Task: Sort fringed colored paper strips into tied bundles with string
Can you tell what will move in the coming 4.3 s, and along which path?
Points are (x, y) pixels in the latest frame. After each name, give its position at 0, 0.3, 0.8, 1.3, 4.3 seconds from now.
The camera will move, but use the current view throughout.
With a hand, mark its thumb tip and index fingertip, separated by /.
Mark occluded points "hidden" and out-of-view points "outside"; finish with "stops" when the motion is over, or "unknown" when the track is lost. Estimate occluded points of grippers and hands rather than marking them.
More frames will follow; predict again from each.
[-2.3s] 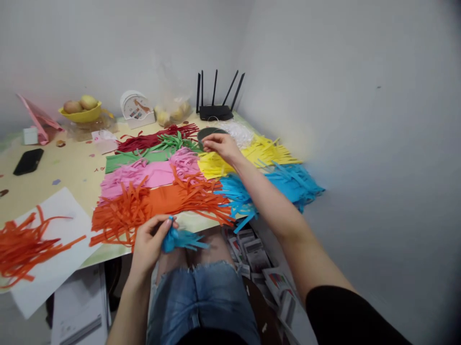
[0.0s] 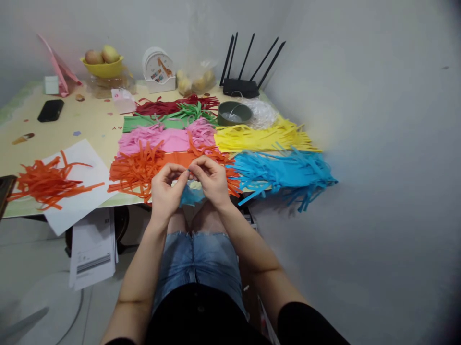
blue fringed paper tassel: (191, 194) (192, 193) (194, 192) (192, 196) (53, 163)
black smartphone: (51, 110) (51, 110) (51, 110) (51, 110) (36, 65)
left hand: (190, 171)/(187, 174) (191, 174)/(188, 175) (188, 177)/(187, 178) (190, 180)/(186, 181) (56, 64)/(45, 72)
right hand: (188, 165)/(190, 171) (189, 165)/(191, 171) (189, 170)/(190, 175) (189, 176)/(190, 179) (172, 180)/(166, 180)

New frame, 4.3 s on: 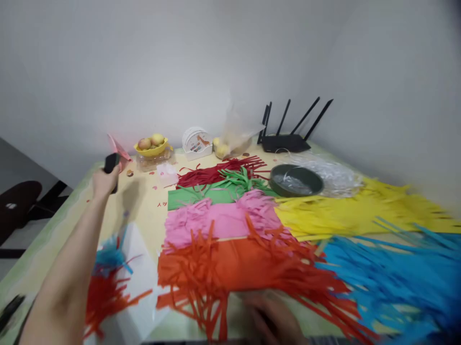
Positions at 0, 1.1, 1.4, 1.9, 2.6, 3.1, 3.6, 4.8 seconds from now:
black smartphone: (111, 167) outside outside outside outside outside outside outside
left hand: (127, 166)/(117, 173) outside outside outside outside outside outside outside
right hand: (254, 313)/(243, 310) outside outside outside outside outside outside outside

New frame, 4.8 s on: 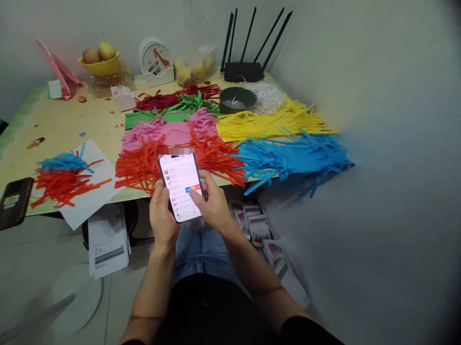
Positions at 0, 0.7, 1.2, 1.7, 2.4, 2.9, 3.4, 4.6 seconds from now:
black smartphone: (181, 186) (182, 186) (183, 186) (184, 186) (187, 187) (185, 186) (186, 186) (171, 186)
left hand: (167, 187)/(172, 178) (168, 186)/(174, 178) (169, 187)/(173, 178) (170, 186)/(176, 178) (173, 187)/(177, 176) (171, 186)/(176, 178) (171, 187)/(176, 179) (155, 184)/(159, 178)
right hand: (187, 191)/(190, 178) (197, 183)/(192, 171) (184, 184)/(193, 172) (196, 177)/(194, 173) (179, 187)/(174, 170) (197, 183)/(195, 166) (197, 181)/(195, 168) (183, 216)/(185, 171)

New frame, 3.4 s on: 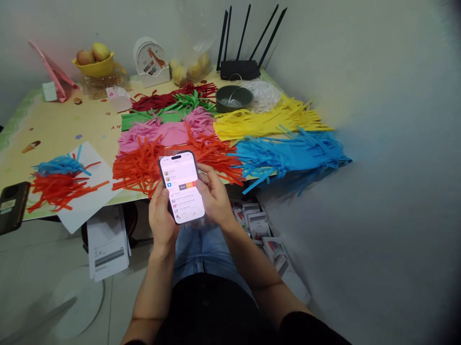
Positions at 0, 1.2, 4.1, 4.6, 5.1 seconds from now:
black smartphone: (182, 187) (165, 189) hidden (27, 164) (27, 164)
blue fringed paper sheet: hidden hidden (310, 141) (301, 153) (277, 120)
left hand: (168, 188)/(173, 180) (152, 186)/(156, 180) unknown
right hand: (194, 182)/(192, 169) (181, 218)/(182, 172) (322, 150)/(313, 151) (317, 162)/(306, 159) unknown

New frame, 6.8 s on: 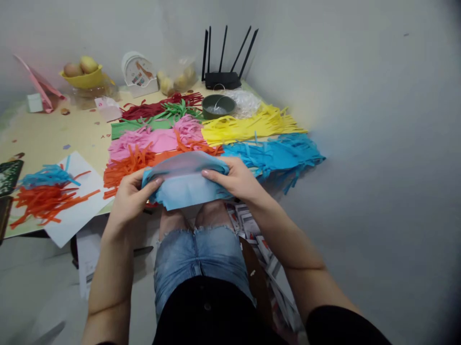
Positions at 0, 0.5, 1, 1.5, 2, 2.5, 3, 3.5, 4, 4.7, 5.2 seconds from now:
blue fringed paper sheet: (184, 180) (183, 189) (180, 186) (184, 189) (183, 189) (184, 189) (186, 190) (183, 189) (185, 191) (185, 204) (183, 203)
left hand: (163, 181)/(161, 184) (158, 201)/(165, 198) (170, 198)/(161, 182) (169, 193)/(161, 199) (156, 197)/(159, 200) (169, 196)/(164, 189) (164, 194)/(165, 191) (167, 194)/(158, 201) (168, 196)/(169, 192) (174, 209)/(177, 208) (172, 207)/(179, 207)
right hand: (201, 175)/(205, 178) (212, 179)/(212, 181) (204, 184)/(192, 166) (197, 187)/(207, 189) (208, 185)/(203, 189) (201, 187)/(200, 182) (203, 189)/(196, 187) (198, 188)/(192, 180) (198, 189)/(195, 186) (203, 201)/(192, 207) (181, 205)/(182, 210)

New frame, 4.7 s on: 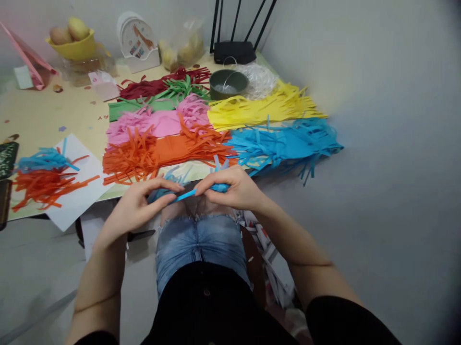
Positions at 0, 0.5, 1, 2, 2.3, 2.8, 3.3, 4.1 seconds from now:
blue fringed paper sheet: (187, 195) (185, 193) (172, 182) (179, 180) (181, 169) (177, 157) (174, 174) (173, 181)
thin clear string tie: hidden hidden hidden hidden hidden (174, 122) (173, 151) (170, 159)
left hand: (175, 200)/(178, 198) (173, 197)/(181, 197) (159, 180)/(164, 174) (174, 164)/(176, 172) (175, 152)/(174, 160) (168, 140)/(166, 144) (168, 157)/(168, 160) (171, 165)/(170, 167)
right hand: (206, 192)/(195, 198) (183, 196)/(183, 200) (159, 176)/(161, 182) (219, 95)/(221, 93) (222, 91)/(222, 92) (176, 118)/(175, 118) (173, 148)/(172, 151) (169, 156)/(171, 161)

